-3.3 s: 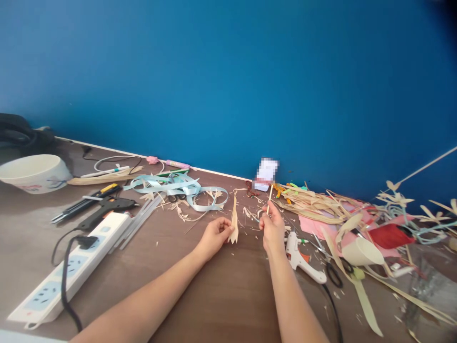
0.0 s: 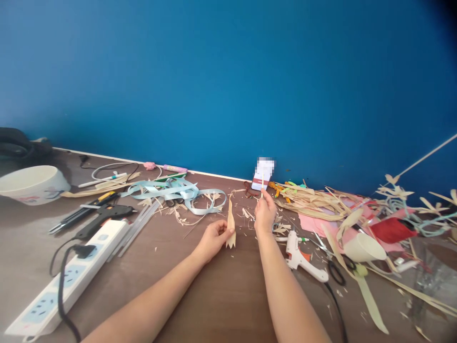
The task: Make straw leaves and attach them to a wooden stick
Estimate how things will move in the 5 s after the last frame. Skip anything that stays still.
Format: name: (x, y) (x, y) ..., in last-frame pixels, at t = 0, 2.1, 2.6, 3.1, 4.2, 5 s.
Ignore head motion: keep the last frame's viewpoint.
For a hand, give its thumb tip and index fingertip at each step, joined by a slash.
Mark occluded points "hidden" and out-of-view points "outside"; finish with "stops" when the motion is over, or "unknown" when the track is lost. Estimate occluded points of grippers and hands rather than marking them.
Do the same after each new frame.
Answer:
wooden stick: (262, 191) hidden hidden (259, 192) (244, 207) (268, 204)

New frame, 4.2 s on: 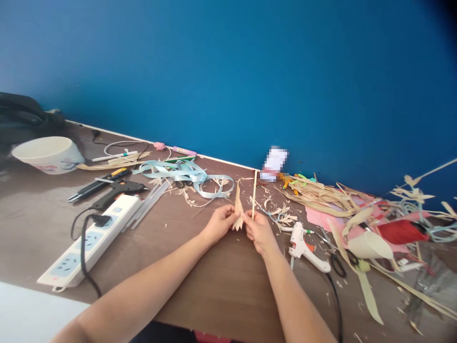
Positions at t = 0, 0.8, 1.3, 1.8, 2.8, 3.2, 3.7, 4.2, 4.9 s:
straw leaf piece: (239, 209) (242, 208) (276, 195) hidden (233, 211) (230, 207) (231, 208) (234, 203) (238, 209)
wooden stick: (254, 195) (278, 195) (294, 194) hidden (254, 197) (239, 201) (244, 201) (252, 198) (274, 189)
left hand: (243, 213)/(240, 217) (238, 210)/(236, 213) (244, 300)/(249, 305) (244, 217)/(242, 217) (239, 213)/(237, 214) (237, 213)/(236, 215) (238, 210)/(236, 214) (241, 216)/(239, 217) (243, 220)/(240, 221)

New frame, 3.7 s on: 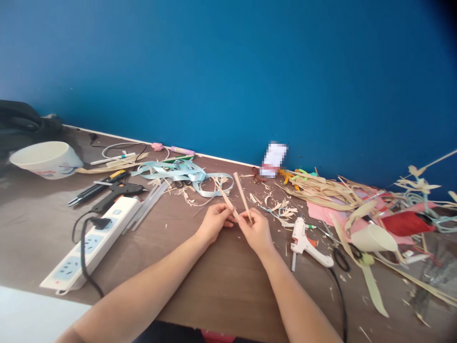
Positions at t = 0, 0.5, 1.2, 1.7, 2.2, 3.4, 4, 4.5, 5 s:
straw leaf piece: (230, 206) (233, 201) (237, 207) (243, 205) (250, 204) stops
wooden stick: (243, 198) (251, 194) (273, 185) (250, 193) hidden (255, 193) (258, 193) (260, 192) (256, 194)
left hand: (237, 207)/(236, 212) (241, 214)/(239, 215) (243, 217)/(239, 219) (244, 219)/(242, 220) (243, 221)/(240, 219) (242, 216)/(239, 217) (245, 217)/(243, 218) (244, 217)/(240, 222) (245, 221)/(241, 223)
right hand: (241, 217)/(238, 218) (240, 214)/(242, 219) (267, 200)/(268, 192) (242, 212)/(244, 213) unknown

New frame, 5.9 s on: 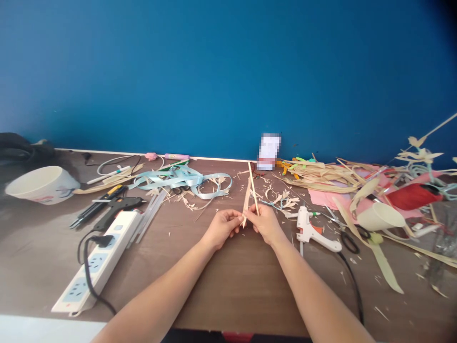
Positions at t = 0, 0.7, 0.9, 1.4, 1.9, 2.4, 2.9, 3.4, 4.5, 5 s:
straw leaf piece: (246, 200) (247, 200) (248, 201) (248, 203) (256, 210) (248, 204) (249, 209) (247, 208) (234, 200) (229, 196)
wooden stick: (253, 189) (255, 188) (258, 187) (253, 190) (278, 181) (261, 190) (251, 188) (249, 188) (251, 202) (251, 202)
left hand: (246, 217)/(244, 220) (246, 217)/(243, 218) (246, 218)/(243, 220) (247, 218)/(242, 222) (251, 226)/(247, 229) (245, 224)/(242, 226) (243, 217)/(243, 218) (245, 221)/(242, 223) (239, 214)/(235, 215) (236, 210)/(233, 211)
right hand: (244, 210)/(248, 215) (243, 210)/(249, 215) (245, 208)/(250, 213) (243, 212)/(247, 215) (259, 198)/(264, 205) (258, 202)/(253, 201) (246, 215)/(248, 216) (248, 214)/(250, 216) (365, 207)/(359, 208) (355, 241)/(354, 227)

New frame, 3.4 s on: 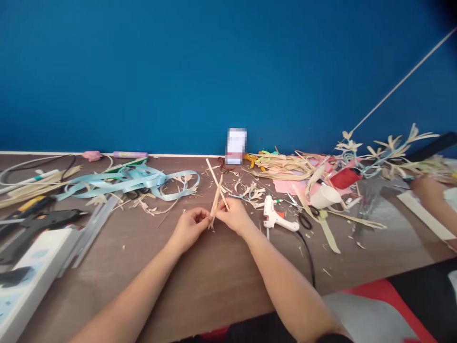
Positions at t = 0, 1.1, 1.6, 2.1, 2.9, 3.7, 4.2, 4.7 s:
straw leaf piece: (215, 205) (200, 198) (194, 194) (187, 193) (189, 195) (205, 206) (205, 208) (200, 197)
wooden stick: (217, 184) (220, 198) stops
black-handled scissors: (301, 214) (301, 214) (300, 213) (308, 226) (234, 235) (233, 238) (233, 237) (237, 248)
left hand: (213, 218)/(210, 221) (206, 212)/(203, 214) (202, 208)/(200, 210) (197, 204)/(196, 208) (194, 207)/(191, 210) (205, 222)/(203, 222) (206, 222)/(204, 223) (204, 214)/(203, 215)
right hand: (216, 211)/(219, 212) (314, 191)/(310, 192) (308, 220)/(308, 208) (315, 228)/(315, 226) (235, 242)/(244, 241) (236, 248)/(247, 238) (235, 247)/(248, 237) (242, 260)/(254, 247)

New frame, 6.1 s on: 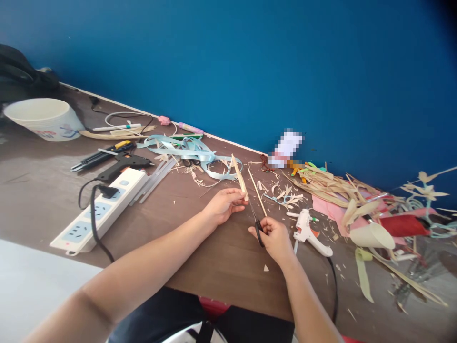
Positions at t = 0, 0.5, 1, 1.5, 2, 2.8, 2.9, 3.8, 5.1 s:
straw leaf piece: (241, 179) (241, 180) (246, 184) (247, 186) (244, 188) (246, 191) (246, 192) (246, 194) (261, 204)
black-handled scissors: (257, 226) (257, 225) (258, 227) (259, 226) (258, 228) (260, 228) (261, 228) (262, 229) (268, 229)
left hand: (246, 194)/(244, 195) (247, 195)/(245, 196) (251, 200)/(247, 201) (252, 202)/(248, 202) (248, 196)/(244, 198) (248, 198)/(244, 200) (248, 199)/(244, 201) (248, 200)/(244, 201) (247, 204)/(245, 206)
right hand: (249, 229)/(261, 234) (250, 229)/(261, 235) (250, 229)/(259, 234) (250, 228)/(260, 234) (249, 230)/(260, 237) (254, 230)/(262, 238) (255, 231)/(263, 238) (255, 232)/(265, 238) (260, 236)/(271, 239)

